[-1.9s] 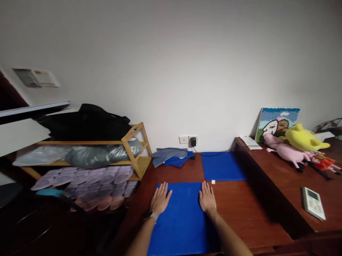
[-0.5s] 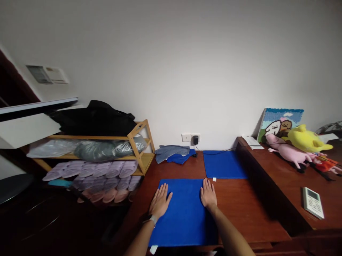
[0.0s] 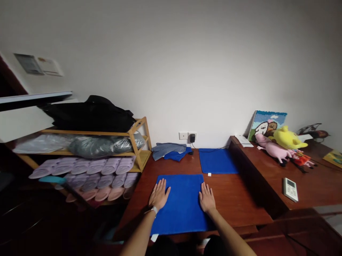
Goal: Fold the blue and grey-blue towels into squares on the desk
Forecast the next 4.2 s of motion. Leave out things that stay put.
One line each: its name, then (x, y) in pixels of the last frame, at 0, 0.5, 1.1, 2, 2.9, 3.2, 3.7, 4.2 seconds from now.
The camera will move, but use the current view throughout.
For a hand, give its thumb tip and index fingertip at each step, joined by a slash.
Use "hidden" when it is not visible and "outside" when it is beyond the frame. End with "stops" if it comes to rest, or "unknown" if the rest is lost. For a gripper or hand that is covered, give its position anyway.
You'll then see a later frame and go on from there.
left hand: (170, 188)/(165, 180) (169, 187)/(164, 179) (182, 199)/(179, 188) (173, 200)/(169, 189) (163, 210)/(157, 198) (162, 209)/(157, 197) (198, 213)/(196, 199) (160, 213)/(158, 200)
right hand: (200, 191)/(202, 183) (200, 192)/(201, 183) (200, 192)/(201, 184) (200, 201)/(202, 191) (201, 203)/(203, 193) (201, 212)/(203, 200) stops

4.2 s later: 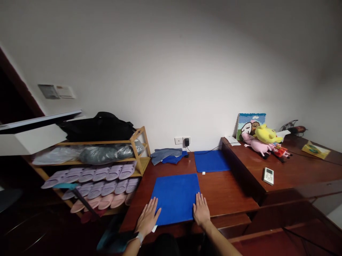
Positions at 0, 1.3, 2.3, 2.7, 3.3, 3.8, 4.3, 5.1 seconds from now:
blue square towel: (175, 197) (175, 197) (175, 197) (175, 197) (175, 197) (169, 198) (200, 223) (220, 167)
blue square towel: (211, 161) (209, 157) (222, 192) stops
left hand: (160, 209)/(157, 198) (151, 212)/(152, 200) (152, 209)/(152, 199) (153, 210)/(152, 199) (145, 228)/(146, 224) (130, 214)/(137, 207) (162, 190)/(164, 188) (201, 179)/(203, 178)
right hand: (194, 204)/(197, 195) (207, 173)/(207, 169) (214, 215)/(214, 204) (215, 219)/(215, 208) (196, 219)/(190, 214) (201, 200)/(194, 196) (239, 186)/(233, 183) (249, 173)/(245, 169)

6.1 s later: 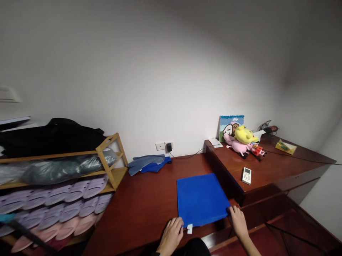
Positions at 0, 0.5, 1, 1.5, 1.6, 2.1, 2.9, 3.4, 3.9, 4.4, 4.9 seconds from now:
blue square towel: (201, 198) (202, 197) (198, 181) (195, 167) stops
grey-blue towel: (145, 162) (145, 162) (145, 162) (145, 162) (145, 162) (145, 162) (143, 163) (137, 150) (165, 174) (156, 223) (158, 250)
left hand: (179, 227)/(184, 226) (143, 213)/(145, 209) (135, 215)/(135, 208) (134, 217)/(134, 210) (135, 217)/(135, 210) (134, 219)/(134, 210) (133, 224)/(135, 212) (134, 218)/(136, 208) (163, 186)/(144, 170) (141, 194)/(142, 179) (117, 219)/(115, 198)
right hand: (232, 214)/(228, 211) (196, 205)/(201, 195) (190, 188)/(195, 179) (189, 172)/(193, 166) (189, 171)/(193, 165) (171, 172)/(169, 169) (144, 171)/(140, 165) (147, 135)/(141, 119) (162, 160)/(161, 130) (160, 181)/(162, 144) (147, 198)/(151, 158)

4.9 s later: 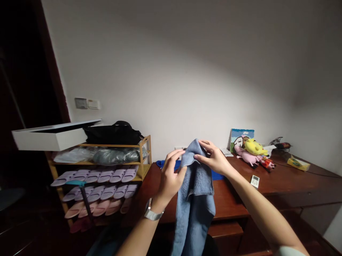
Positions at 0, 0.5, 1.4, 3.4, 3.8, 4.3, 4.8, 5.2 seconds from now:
grey-blue towel: (195, 188) (200, 192) (188, 202) (175, 200) (188, 233) (185, 170) (180, 189) (180, 193)
left hand: (182, 162)/(184, 151) (198, 197)/(207, 179) (193, 175)/(191, 163) unknown
right hand: (195, 156)/(194, 141) (193, 154)/(193, 146) (188, 164)/(186, 158) (254, 201)/(253, 200) (252, 224)/(255, 228) (228, 164)/(227, 163) (222, 204)/(218, 203) (222, 212)/(220, 212)

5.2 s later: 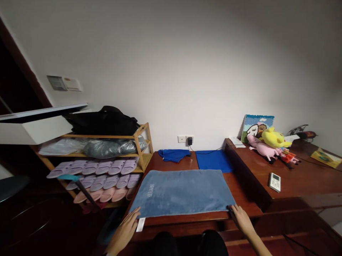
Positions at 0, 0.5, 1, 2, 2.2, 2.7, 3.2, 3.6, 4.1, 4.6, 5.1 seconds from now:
left hand: (136, 220)/(142, 214) (140, 212)/(142, 209) (145, 204)/(146, 199) (151, 175)/(150, 176) (149, 175)/(149, 175) (154, 179)/(156, 174) (157, 180)/(156, 174) (157, 179)/(156, 173) (156, 178)/(155, 172) (156, 181)/(156, 175) (154, 182)/(154, 176)
right hand: (231, 211)/(229, 210) (226, 197)/(225, 199) (224, 194)/(224, 189) (217, 180)/(218, 174) (218, 180)/(218, 174) (219, 181)/(220, 175) (192, 179)/(192, 172) (205, 181)/(206, 175) (219, 178)/(220, 174) (221, 179)/(222, 174) (188, 181)/(189, 174)

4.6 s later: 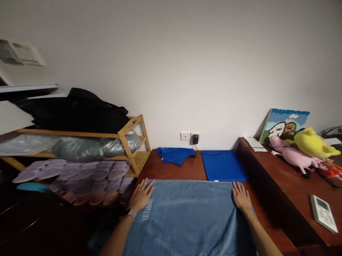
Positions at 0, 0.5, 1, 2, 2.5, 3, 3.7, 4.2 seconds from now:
left hand: (152, 188)/(153, 180) (150, 190)/(151, 181) (150, 189)/(151, 181) (149, 188)/(150, 181) (148, 189)/(150, 181) (147, 208)/(149, 197) (145, 218)/(147, 206) (144, 225)/(148, 210)
right hand: (234, 189)/(234, 182) (193, 193)/(194, 183) (237, 191)/(238, 184) (237, 191)/(237, 184) (232, 190)/(232, 183) (219, 213)/(217, 200) (240, 222)/(237, 208) (248, 224)/(247, 210)

